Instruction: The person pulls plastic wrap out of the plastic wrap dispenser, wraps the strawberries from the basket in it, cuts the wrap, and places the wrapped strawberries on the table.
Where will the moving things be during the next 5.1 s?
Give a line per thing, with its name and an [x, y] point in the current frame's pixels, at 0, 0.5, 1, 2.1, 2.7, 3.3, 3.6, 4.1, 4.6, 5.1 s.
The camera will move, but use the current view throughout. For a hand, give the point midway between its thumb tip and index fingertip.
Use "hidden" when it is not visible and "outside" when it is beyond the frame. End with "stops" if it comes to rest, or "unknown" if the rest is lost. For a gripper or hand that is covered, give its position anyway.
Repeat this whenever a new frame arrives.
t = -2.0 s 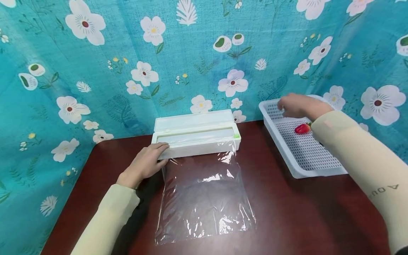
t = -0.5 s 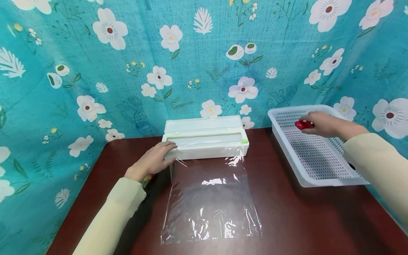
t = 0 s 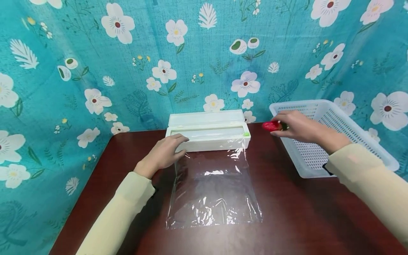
red strawberry with green leaves: [272, 126] [235, 145] [221, 156] [213, 186] [214, 187] [215, 187] stops
left hand: [191, 146] [219, 151] [222, 159] [212, 189] [213, 190] [214, 191] [212, 191] [191, 206] [185, 213] [173, 222]
right hand: [275, 130] [238, 149] [224, 160] [218, 188] [219, 190] [221, 190] [220, 189] [246, 202] [256, 209] [261, 214]

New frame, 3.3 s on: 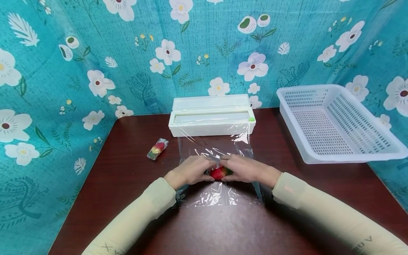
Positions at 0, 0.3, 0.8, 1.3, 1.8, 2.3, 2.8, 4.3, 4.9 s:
left hand: [218, 176] [216, 176] [195, 190] [189, 197] [178, 204] [180, 198] [180, 197] [181, 177] [184, 173]
right hand: [225, 176] [224, 175] [250, 187] [259, 195] [264, 200] [264, 196] [263, 193] [263, 172] [260, 168]

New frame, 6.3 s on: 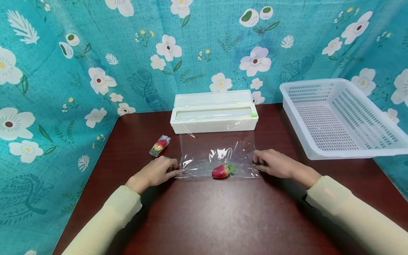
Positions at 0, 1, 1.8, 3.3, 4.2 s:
left hand: [181, 172] [186, 172] [185, 173] [210, 174] [199, 177]
right hand: [260, 166] [260, 169] [260, 169] [241, 172] [249, 174]

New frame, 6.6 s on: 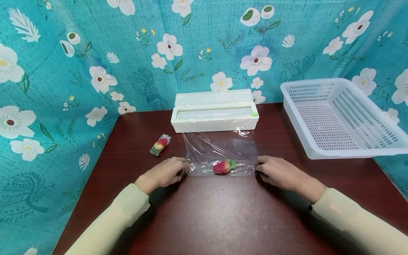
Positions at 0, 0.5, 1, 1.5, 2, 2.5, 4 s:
red strawberry with green leaves: [223, 167] [223, 167] [224, 166] [224, 165] [224, 167] [224, 168] [222, 156]
left hand: [189, 176] [189, 174] [189, 170] [191, 166] [190, 168] [191, 167] [189, 159]
right hand: [263, 175] [262, 172] [264, 169] [263, 165] [264, 164] [264, 164] [263, 157]

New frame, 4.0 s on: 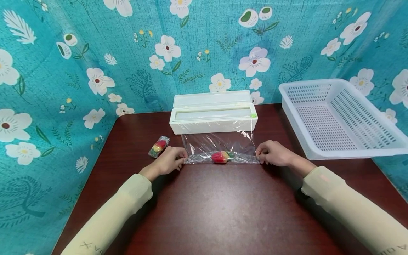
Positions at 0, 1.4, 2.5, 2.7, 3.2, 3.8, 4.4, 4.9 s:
left hand: [188, 160] [200, 164] [193, 164] [193, 164] [192, 162] [192, 162] [191, 161] [191, 158]
right hand: [262, 158] [247, 159] [255, 160] [256, 161] [256, 159] [255, 159] [257, 159] [257, 155]

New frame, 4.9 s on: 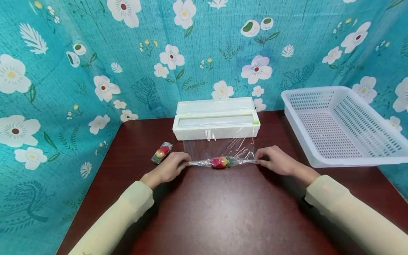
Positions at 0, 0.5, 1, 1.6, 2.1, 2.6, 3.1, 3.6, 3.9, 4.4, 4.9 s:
red strawberry with green leaves: [221, 163] [220, 157] [219, 154] [218, 150] [219, 149] [222, 149] [222, 149] [222, 149] [222, 149] [222, 149] hidden
clear plastic wrap sheet: [220, 154] [219, 151] [220, 149] [220, 147] [220, 146] [232, 146] stops
left hand: [193, 163] [192, 158] [192, 152] [192, 150] [192, 148] [196, 143] [229, 135] [233, 134] [242, 131] [259, 123] [260, 126]
right hand: [260, 162] [261, 155] [259, 151] [257, 148] [256, 147] [260, 133] [256, 116] [254, 122] [253, 122] [256, 127] [256, 130]

